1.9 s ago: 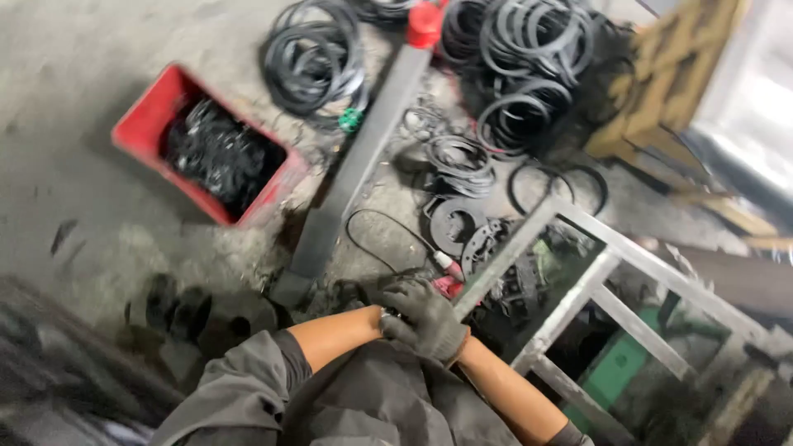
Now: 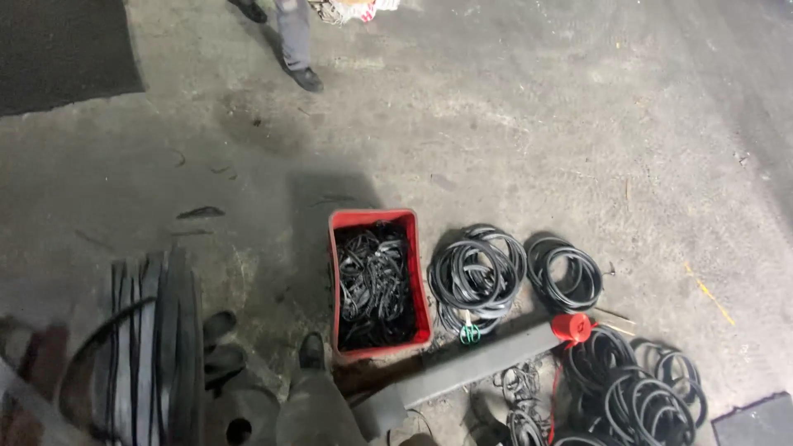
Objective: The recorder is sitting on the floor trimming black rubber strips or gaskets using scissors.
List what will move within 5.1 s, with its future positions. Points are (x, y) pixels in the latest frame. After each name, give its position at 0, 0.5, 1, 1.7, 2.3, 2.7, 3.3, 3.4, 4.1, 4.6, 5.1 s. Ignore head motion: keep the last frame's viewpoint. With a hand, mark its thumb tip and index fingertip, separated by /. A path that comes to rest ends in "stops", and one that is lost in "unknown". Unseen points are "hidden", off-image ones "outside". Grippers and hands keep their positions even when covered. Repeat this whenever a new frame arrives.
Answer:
red plastic bin of rubber scraps: (377, 282) (377, 282) (377, 282) (374, 186) (363, 214) (353, 221) stops
black rubber gasket ring: (473, 273) (473, 273) (473, 273) (473, 273) (473, 273) (455, 206) (449, 202) (445, 199) (422, 201) (387, 203) (372, 213)

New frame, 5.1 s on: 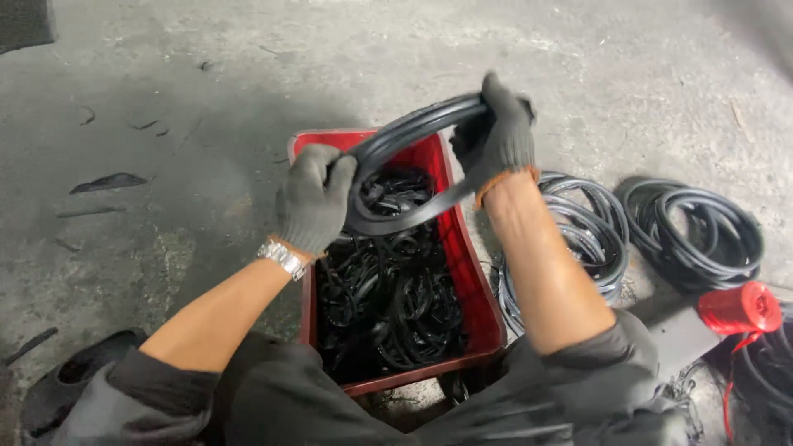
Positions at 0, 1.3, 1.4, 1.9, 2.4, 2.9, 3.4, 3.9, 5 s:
black rubber gasket ring: (424, 164) (400, 200) (395, 208) (401, 200) (415, 197) (455, 208) (442, 161) (424, 141) (444, 142)
left hand: (356, 167)/(343, 167) (399, 198)/(389, 197) (393, 203)/(382, 204) (410, 261)/(414, 262) (385, 141)/(391, 161) (423, 370)/(411, 380) (447, 247)/(421, 215) (434, 246)/(415, 256) (427, 228)/(408, 245)
right hand: (488, 73)/(486, 96) (403, 166)/(386, 176) (394, 168)/(383, 175) (411, 140)/(405, 151) (395, 202)/(380, 207) (480, 103)/(466, 111) (477, 91)/(459, 108) (434, 160)/(421, 165) (488, 78)/(467, 84)

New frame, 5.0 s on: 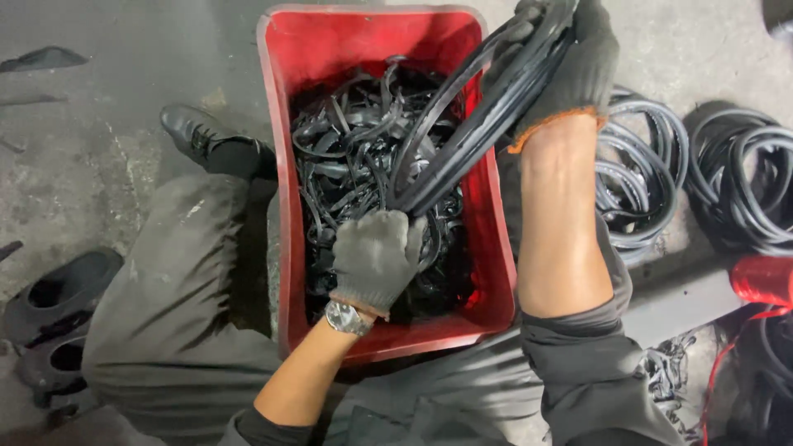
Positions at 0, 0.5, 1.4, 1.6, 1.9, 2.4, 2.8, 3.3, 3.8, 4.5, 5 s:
black rubber gasket ring: (481, 109) (465, 108) (487, 102) (470, 118) (419, 154) (390, 203) (387, 208) (383, 207) (330, 177) (384, 169) (370, 211)
left hand: (427, 221)/(398, 236) (411, 235)/(393, 246) (396, 218)/(382, 200) (418, 235)/(404, 192) (341, 234)/(348, 204) (385, 234)/(364, 200) (344, 223)/(353, 225) (355, 190)/(328, 175) outside (361, 155)/(330, 121) (371, 204)/(324, 133)
right hand: outside/(546, 5) (416, 149)/(409, 134) outside/(483, 10) outside/(493, 7) (543, 6)/(496, 50) (503, 150)/(428, 179) (425, 146)/(382, 136) (374, 201)/(368, 209) (361, 333)/(367, 331) (423, 187)/(466, 183) (440, 165)/(451, 151)

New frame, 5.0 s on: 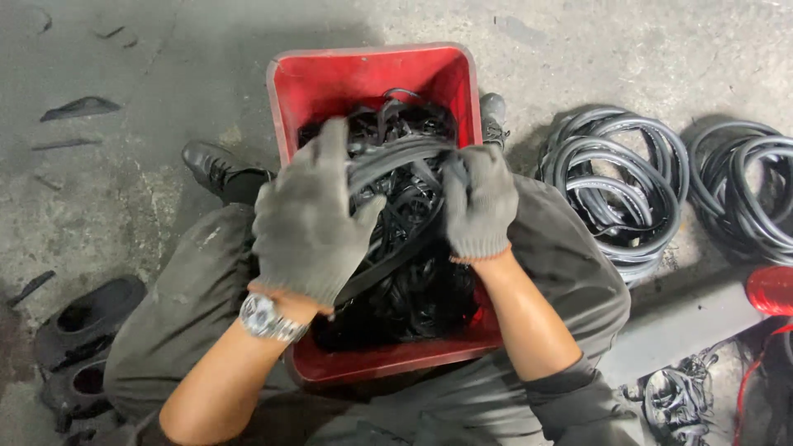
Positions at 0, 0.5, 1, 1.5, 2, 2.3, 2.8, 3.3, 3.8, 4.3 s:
black rubber gasket ring: (384, 211) (399, 213) (357, 161) (353, 140) (382, 190) (373, 192) (381, 181) (384, 205) (330, 119) (305, 96)
left hand: (384, 201)/(341, 138) (416, 167)/(397, 151) (348, 64)/(326, 50) (342, 46)/(312, 58) (377, 160)/(355, 135) (355, 164)/(332, 142) (366, 173)/(329, 138) (422, 164)/(391, 152) (288, 42)/(269, 52) (251, 41)/(233, 35)
right hand: (446, 167)/(456, 154) (498, 237)/(479, 225) (446, 276)/(437, 280) (448, 278)/(439, 290) (501, 225)/(479, 205) (453, 190)/(426, 204) (450, 131)/(419, 132) (395, 196)/(395, 200) (426, 308)/(431, 307) (419, 264)/(436, 238)

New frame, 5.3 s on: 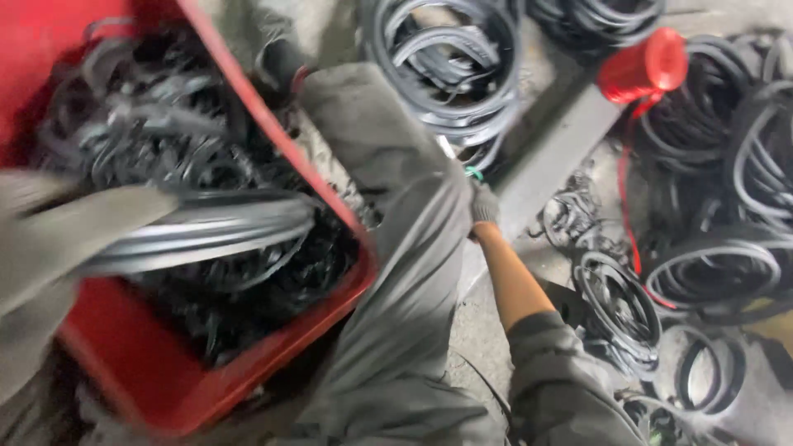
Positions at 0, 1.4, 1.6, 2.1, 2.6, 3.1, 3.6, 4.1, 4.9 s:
black rubber gasket ring: hidden (99, 258) (99, 290) outside (184, 221) (269, 254) (97, 166) (161, 132) (186, 147)
green-handled scissors: (463, 167) (426, 206) (345, 241) (360, 187) (325, 207) (313, 203) (363, 199) (344, 227) (334, 226)
right hand: (460, 197)/(466, 190) (417, 193)/(415, 181) (310, 256)/(325, 215) (342, 209)/(348, 193) (300, 244)/(307, 221) (285, 251)/(296, 211) (339, 251)/(348, 219) (343, 252)/(352, 214) (336, 253)/(342, 212)

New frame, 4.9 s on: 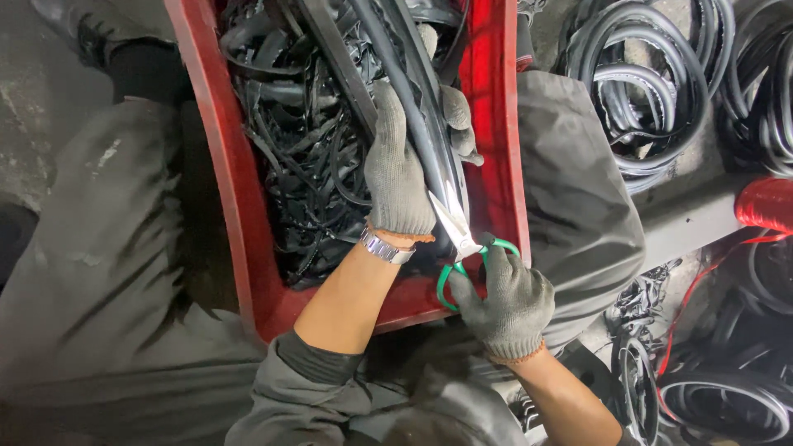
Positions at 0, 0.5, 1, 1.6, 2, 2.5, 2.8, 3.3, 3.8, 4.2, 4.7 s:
black rubber gasket ring: (390, 105) (389, 114) (399, 110) (401, 115) (399, 116) (399, 117) (397, 117) (403, 119) (402, 118) (402, 118) (414, 120)
green-handled scissors: (465, 245) (475, 251) (484, 257) (482, 226) (481, 235) (485, 239) (487, 236) (501, 247) (498, 241) (494, 235) (504, 213)
left hand: (380, 87)/(425, 44) (378, 91)/(423, 52) (401, 123)/(455, 85) (418, 141)/(475, 106) (416, 140)/(473, 106) (419, 141)/(472, 100) (418, 138)/(470, 103) (427, 149)/(471, 112) (437, 152)/(470, 128) (432, 154)/(466, 140) (450, 162)/(484, 162)
right hand: (452, 271)/(483, 237) (464, 273)/(493, 260) (480, 280)/(506, 248) (467, 259)/(509, 224) (467, 266)/(505, 235) (473, 268)/(508, 238) (475, 264)/(508, 236) (491, 274)/(524, 248) (490, 270)/(518, 246) (485, 263)/(515, 246) (495, 245)/(522, 226)

